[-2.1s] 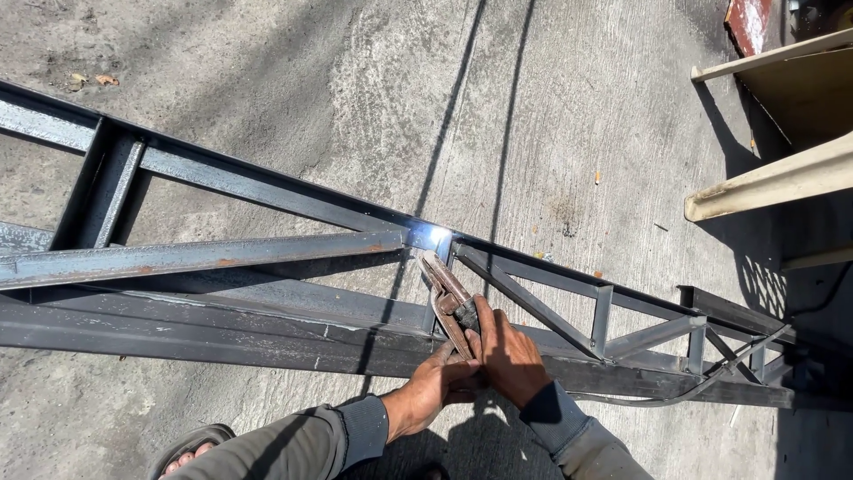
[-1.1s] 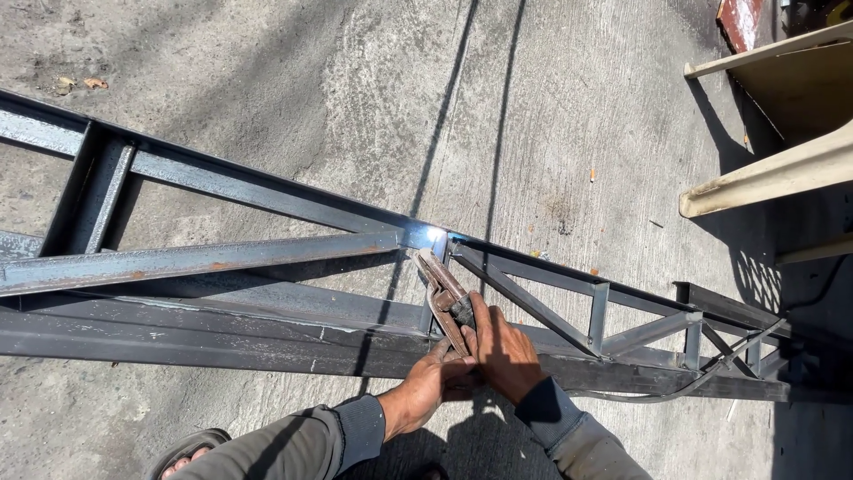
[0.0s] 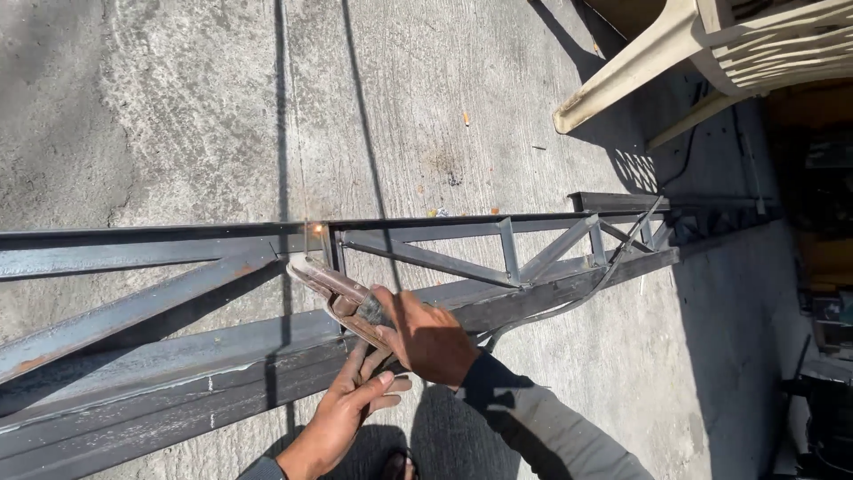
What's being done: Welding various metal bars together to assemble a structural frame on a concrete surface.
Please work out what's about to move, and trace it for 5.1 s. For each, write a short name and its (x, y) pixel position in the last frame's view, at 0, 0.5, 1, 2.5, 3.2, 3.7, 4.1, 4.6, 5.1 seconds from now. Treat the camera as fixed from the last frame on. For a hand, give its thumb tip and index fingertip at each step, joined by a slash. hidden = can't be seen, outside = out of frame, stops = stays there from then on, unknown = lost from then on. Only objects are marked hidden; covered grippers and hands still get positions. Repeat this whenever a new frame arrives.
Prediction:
welding electrode holder: (355, 305) (414, 291) (447, 280) (408, 258) (438, 272) (509, 265) (470, 285) (481, 299) (451, 306)
short steel angle bar: (113, 315) (113, 315) (39, 357) (135, 311) (128, 311) (159, 205) (82, 178) (184, 220) (200, 300)
left hand: (382, 371)/(363, 334) (173, 352)/(150, 311) (134, 330)/(137, 304) (193, 297)/(194, 297) (188, 298)/(190, 291) (160, 237)/(155, 225) (181, 211)/(153, 205) (215, 202)/(192, 204) (239, 321)/(245, 340)
right hand: (382, 328)/(374, 283) (431, 330)/(438, 287) (458, 320)/(474, 278) (419, 299)/(439, 260) (446, 315)/(464, 273) (503, 303)/(528, 283) (482, 328)/(491, 293) (493, 339)/(503, 304) (472, 338)/(473, 304)

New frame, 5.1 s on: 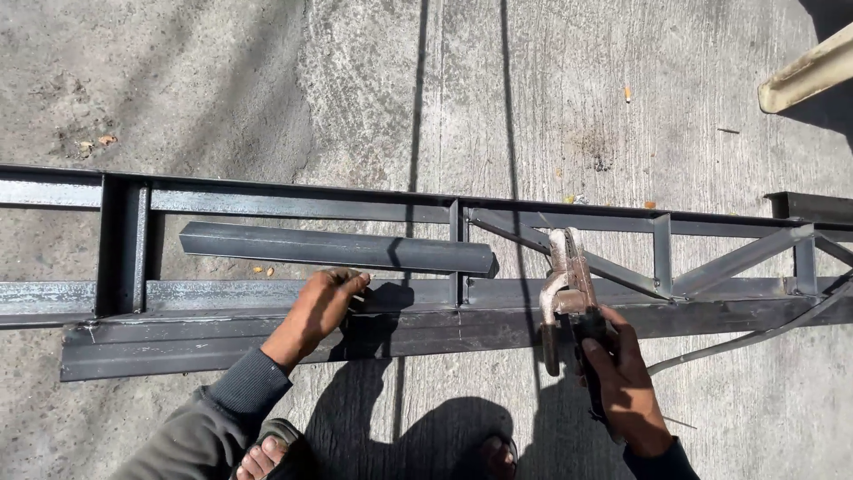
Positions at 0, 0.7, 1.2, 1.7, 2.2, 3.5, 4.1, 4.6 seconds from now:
welding electrode holder: (572, 303) (550, 314) (545, 311) (544, 313) (543, 315) (541, 312) stops
left hand: (366, 276)/(369, 294) (350, 244)/(362, 221) (352, 242)/(361, 222) (351, 239)/(360, 223) (351, 242)/(361, 223) stops
right hand: (591, 342)/(599, 306) (560, 346)/(561, 314) (552, 343)/(561, 308) (553, 345)/(560, 311) (550, 345)/(557, 316) (551, 343)/(555, 311) (550, 345)/(555, 315) (550, 338)/(561, 308)

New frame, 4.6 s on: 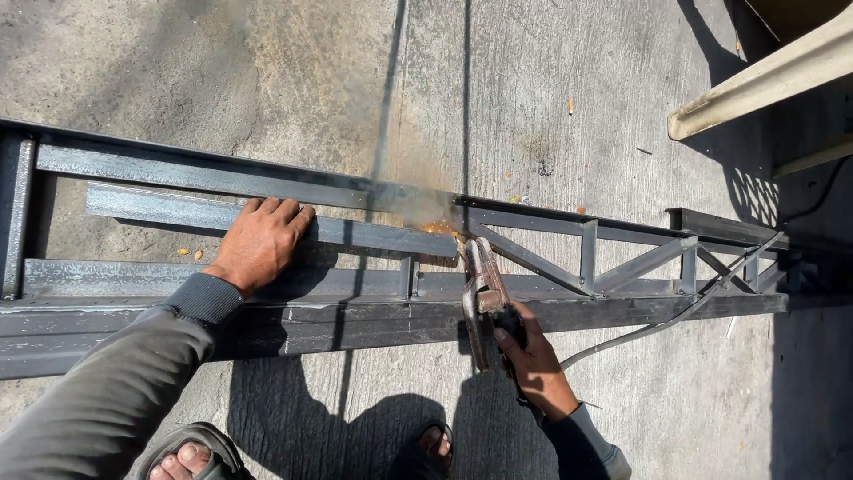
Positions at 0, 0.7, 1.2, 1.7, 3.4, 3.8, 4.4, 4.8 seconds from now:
welding electrode holder: (489, 301) (540, 308) (543, 310) (551, 296) hidden (528, 277) (493, 288) (489, 284)
short steel angle bar: (273, 221) (284, 214) (284, 201) (290, 249) (262, 228) (248, 234) (227, 243) (227, 243)
left hand: (298, 231)/(309, 208) (290, 225)/(278, 191) (304, 211)/(318, 200) (309, 248)/(312, 259) (269, 240)/(269, 239) (266, 239)/(265, 247) (264, 245)/(263, 246) (264, 248)/(265, 246)
right hand: (500, 331)/(508, 301) (542, 346)/(556, 312) (541, 342)/(561, 317) (540, 323)/(559, 305) unknown

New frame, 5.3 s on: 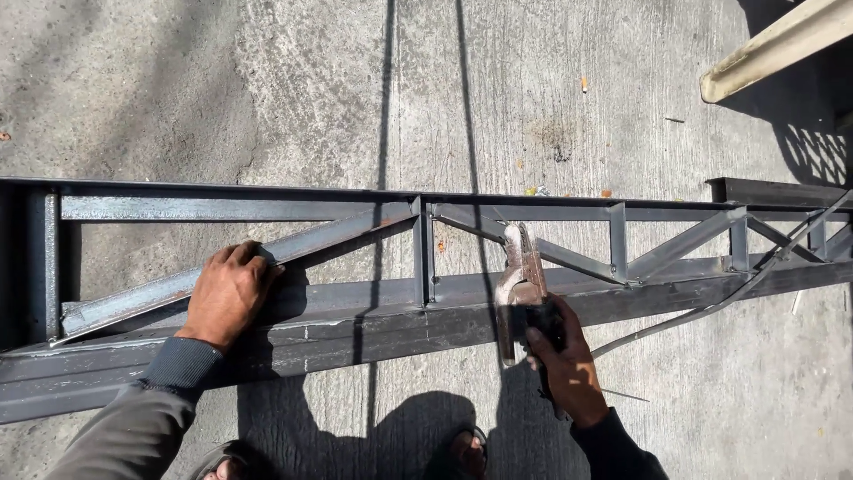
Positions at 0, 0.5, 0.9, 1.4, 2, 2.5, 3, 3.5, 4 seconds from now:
welding electrode holder: (525, 293) (496, 283) (493, 266) (487, 284) (465, 284) (463, 280) stops
short steel angle bar: (243, 265) (266, 256) (265, 254) (247, 268) (242, 275) stops
right hand: (533, 333)/(545, 295) (503, 319)/(521, 283) (471, 295)/(482, 261) (495, 316)/(508, 281) (480, 313)/(489, 280) (477, 312)/(481, 279) stops

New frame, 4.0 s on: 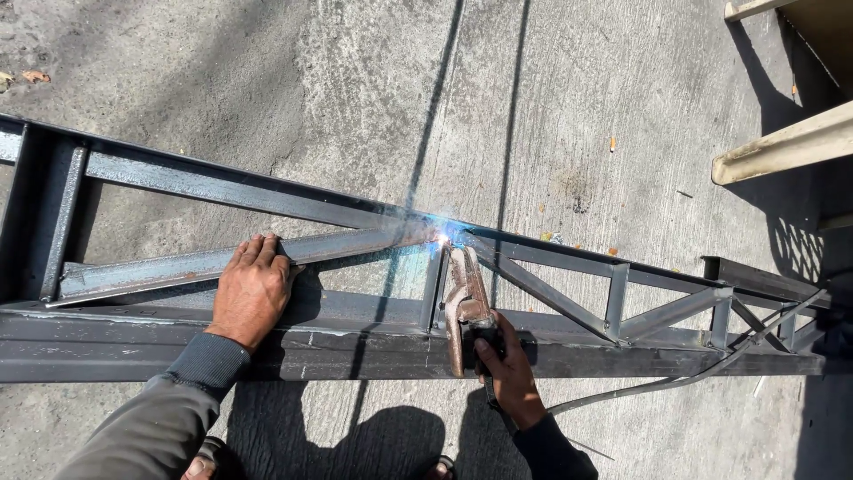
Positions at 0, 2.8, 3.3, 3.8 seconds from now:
welding electrode holder: (471, 312) (166, 325) (163, 323) (134, 332)
short steel angle bar: (249, 260) (289, 260) hidden hidden
left hand: (293, 269)/(280, 267) (343, 326)/(301, 260) unknown
right hand: (482, 344)/(494, 311) (193, 364)/(197, 320) (215, 356)/(219, 346) (169, 360)/(187, 323)

